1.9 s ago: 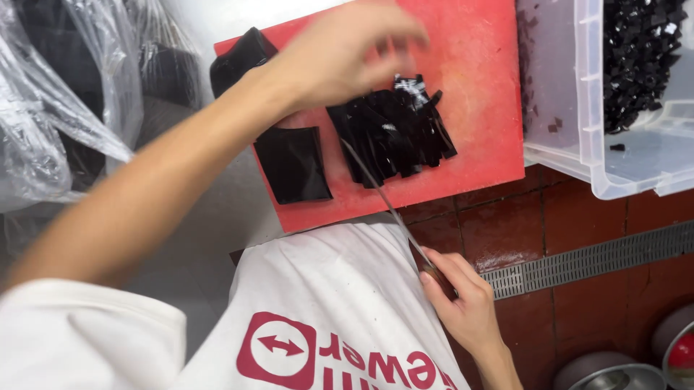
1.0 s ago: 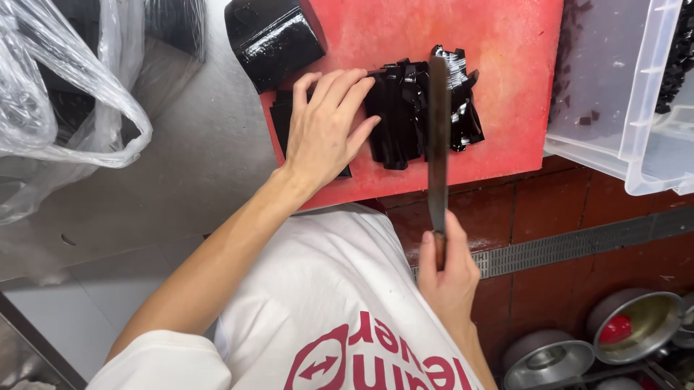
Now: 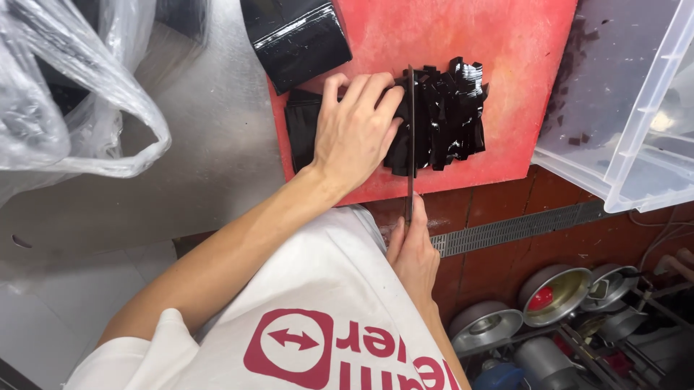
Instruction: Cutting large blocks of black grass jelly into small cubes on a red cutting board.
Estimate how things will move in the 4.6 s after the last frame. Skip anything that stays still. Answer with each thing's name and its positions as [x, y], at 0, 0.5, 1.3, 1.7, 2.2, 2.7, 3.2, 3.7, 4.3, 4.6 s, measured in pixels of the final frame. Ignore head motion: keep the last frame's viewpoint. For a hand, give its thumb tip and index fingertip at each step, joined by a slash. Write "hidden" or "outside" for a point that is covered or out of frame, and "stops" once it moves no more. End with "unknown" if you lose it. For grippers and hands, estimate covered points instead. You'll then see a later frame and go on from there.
cleaver with wooden handle: [411, 168] [421, 166] [436, 173] [433, 170] [432, 177] [428, 167] [434, 163] [431, 168] [470, 172] [495, 156]
left hand: [397, 123]/[399, 90] [393, 126]/[397, 90] [406, 120]/[416, 77] [421, 115]/[418, 88] [418, 117]/[423, 75] [420, 119]/[419, 76] [420, 122]/[427, 72] [426, 145]/[429, 112] [424, 154]/[441, 104] [446, 160]/[468, 110]
right hand: [399, 221]/[420, 194] [416, 215]/[423, 186] [430, 225]/[441, 200] [430, 225]/[442, 197] [426, 229]/[439, 202] [423, 218]/[436, 190] [430, 213]/[434, 191] [422, 218]/[431, 195] [450, 220]/[455, 204] [470, 206]/[474, 192]

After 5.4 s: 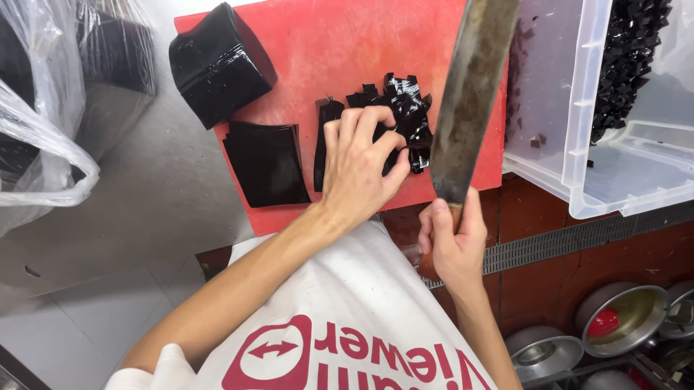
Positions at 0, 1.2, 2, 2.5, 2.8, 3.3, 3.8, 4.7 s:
cleaver with wooden handle: [462, 130] [391, 209] [395, 212] [373, 199] [361, 197] [347, 188] [351, 186] [378, 210]
left hand: [409, 156]/[402, 148] [348, 166]/[324, 121] [342, 136]/[332, 105] [329, 151]/[329, 137] [335, 175]/[337, 161] [333, 168]/[332, 157] [333, 171]/[329, 156] [337, 164]/[336, 141]
right hand: [439, 201]/[438, 190] [396, 258]/[400, 235] [398, 266]/[404, 243] [377, 258]/[387, 229] [360, 256]/[370, 228] [347, 250]/[359, 221] [351, 238]/[361, 210] [376, 265]/[386, 239]

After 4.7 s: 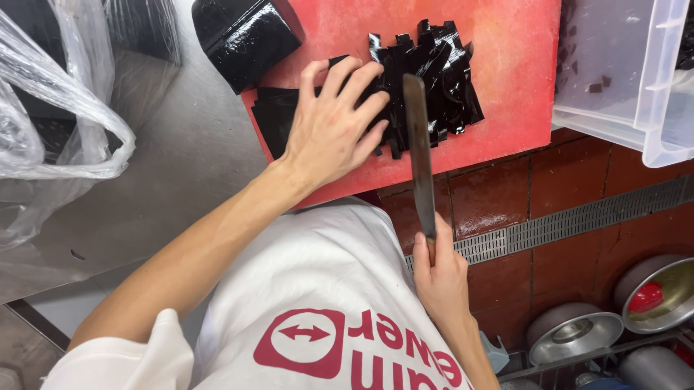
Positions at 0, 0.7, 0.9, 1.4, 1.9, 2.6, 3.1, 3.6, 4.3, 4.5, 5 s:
cleaver with wooden handle: [423, 179] [408, 164] [403, 165] [408, 154] [397, 183] [392, 186] [417, 172] [409, 174] [407, 192] [416, 196] [395, 155]
left hand: [383, 126]/[382, 101] [383, 112]/[373, 96] [382, 113]/[372, 90] [381, 131]/[377, 108] [336, 91]/[338, 59] [331, 102]/[339, 87] [393, 96]/[391, 98] [376, 88]/[374, 84] [397, 107]/[402, 66] [383, 99]/[382, 55] [348, 84]/[351, 56]
right hand: [421, 236]/[431, 209] [413, 221]/[422, 191] [407, 220]/[416, 190] [410, 213]/[419, 184] [412, 234]/[418, 206] [407, 240]/[411, 213] [424, 222]/[433, 196] [421, 233]/[427, 207] [423, 250]/[429, 222] [424, 251]/[430, 223] [400, 221]/[407, 191]

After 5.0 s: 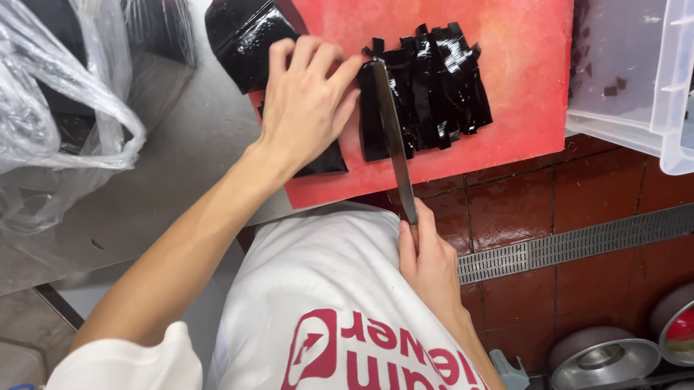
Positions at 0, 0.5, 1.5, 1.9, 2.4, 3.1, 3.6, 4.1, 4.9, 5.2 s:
cleaver with wooden handle: [399, 163] [395, 156] [384, 160] [384, 161] [396, 154] [487, 147] [434, 161] [362, 203] [404, 244] [461, 230]
bunch of black grass jelly strips: [425, 92] [425, 92] [425, 92] [425, 92] [425, 92] [425, 92] [413, 79] [414, 89] [405, 86] [413, 84]
right hand: [402, 227]/[411, 197] [393, 215]/[405, 188] [384, 220]/[395, 194] [382, 213]/[391, 190] [394, 210]/[399, 187] [471, 203]/[489, 174] [423, 217]/[442, 182] [336, 223]/[370, 188] [393, 274]/[396, 240] [453, 265]/[449, 230]

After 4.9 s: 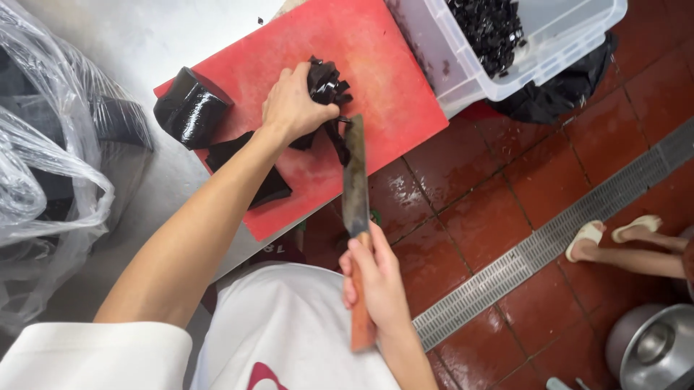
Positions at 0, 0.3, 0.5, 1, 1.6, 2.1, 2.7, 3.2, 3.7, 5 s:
cleaver with wooden handle: [357, 217] [398, 191] [410, 155] [417, 117] [412, 109] [410, 106] [411, 107] [407, 99] [396, 93] [397, 92]
bunch of black grass jelly strips: [319, 100] [322, 96] [331, 88] [336, 87] [332, 102] stops
left hand: [332, 111]/[310, 68] [330, 116]/[303, 55] [343, 115]/[317, 43] [334, 129]/[327, 45] [333, 50]/[308, 43] [311, 47]/[307, 41] [335, 80]/[326, 56] [369, 78]/[329, 48] [353, 80]/[330, 54] [346, 82]/[329, 62]
right hand: [353, 242]/[352, 219] [400, 220]/[392, 197] [412, 187]/[405, 163] [435, 166]/[434, 135] [428, 150]/[425, 120] [428, 148]/[426, 119] [429, 147]/[426, 116] [420, 143]/[422, 111] [421, 129]/[419, 107] [420, 128]/[424, 125]

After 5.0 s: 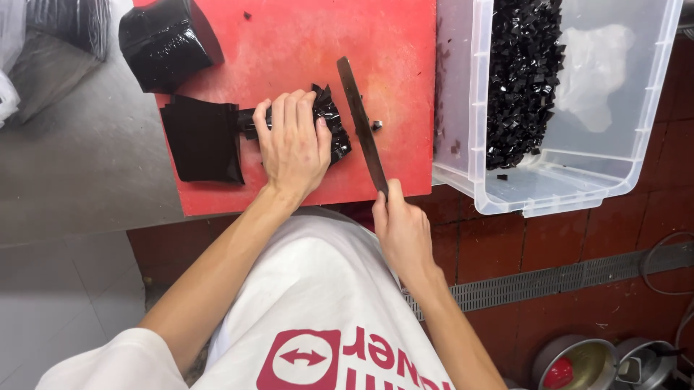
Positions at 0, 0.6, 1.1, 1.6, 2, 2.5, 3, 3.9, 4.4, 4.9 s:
cleaver with wooden handle: [370, 152] [353, 154] [349, 172] [349, 165] [346, 174] [334, 165] [348, 163] [338, 169] [337, 159] [329, 167]
left hand: [322, 122]/[311, 96] [321, 124]/[310, 103] [312, 118]/[306, 109] [309, 120]/[302, 109] [305, 120]/[300, 113] [305, 121]/[298, 112] [299, 146]/[304, 118] [296, 106]/[288, 104] [294, 107]/[289, 105] [290, 109]/[284, 108]
right hand: [377, 198]/[383, 196] [363, 196]/[370, 193] [362, 221]/[370, 219] [358, 204]/[364, 201] [359, 225]/[367, 223] [347, 210]/[355, 207] [361, 206]/[365, 204] [352, 217]/[363, 216] [346, 198]/[353, 194] [344, 216]/[353, 213]

